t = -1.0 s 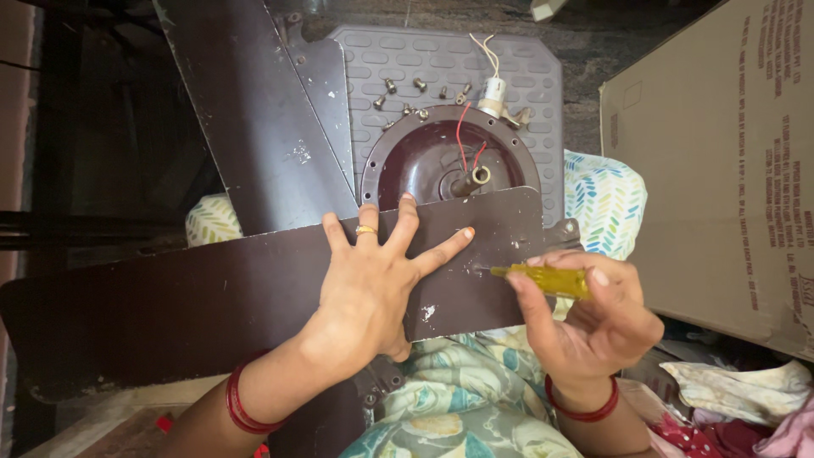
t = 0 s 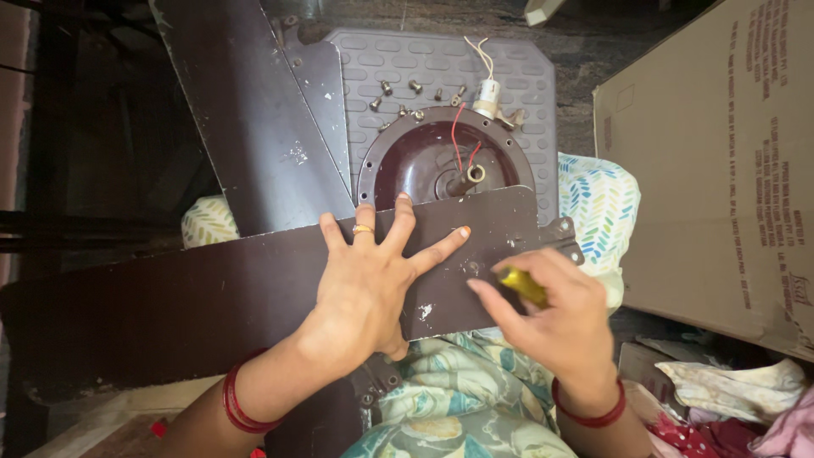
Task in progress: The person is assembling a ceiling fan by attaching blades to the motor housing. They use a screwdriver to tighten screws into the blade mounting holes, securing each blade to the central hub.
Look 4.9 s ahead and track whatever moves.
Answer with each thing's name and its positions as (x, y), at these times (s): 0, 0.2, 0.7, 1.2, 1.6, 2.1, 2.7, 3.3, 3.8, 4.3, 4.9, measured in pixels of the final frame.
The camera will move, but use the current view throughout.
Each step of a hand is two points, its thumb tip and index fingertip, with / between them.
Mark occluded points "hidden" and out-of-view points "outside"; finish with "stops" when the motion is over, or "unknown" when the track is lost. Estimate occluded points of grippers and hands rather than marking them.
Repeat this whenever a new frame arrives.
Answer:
yellow screwdriver: (519, 282) (501, 279) (493, 275) (492, 271) (486, 267) (632, 274) (622, 284) (624, 286) (617, 279) (613, 279) (608, 274)
right hand: (486, 285)/(506, 271) (468, 275)/(487, 265) (478, 281)/(482, 261) (472, 278)/(481, 259) (469, 278)/(477, 260) (654, 247)/(617, 240) (607, 281)/(625, 266) (618, 278)/(628, 281) (597, 270)/(615, 272) (592, 276)/(626, 254) (579, 285)/(672, 263)

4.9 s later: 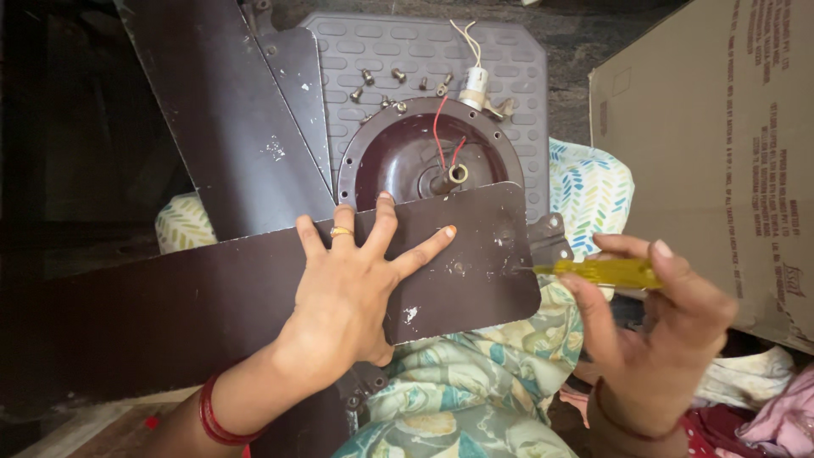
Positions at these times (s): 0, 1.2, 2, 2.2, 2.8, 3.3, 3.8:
yellow screwdriver: (594, 271) (588, 289) (595, 286) (586, 301) (590, 289) (598, 280) (600, 280)
right hand: (565, 282)/(659, 260) (589, 287)/(655, 293) (601, 280)/(685, 299) (606, 307)/(660, 304) (591, 287)/(653, 278) (579, 278)/(667, 287) (587, 272)/(671, 292)

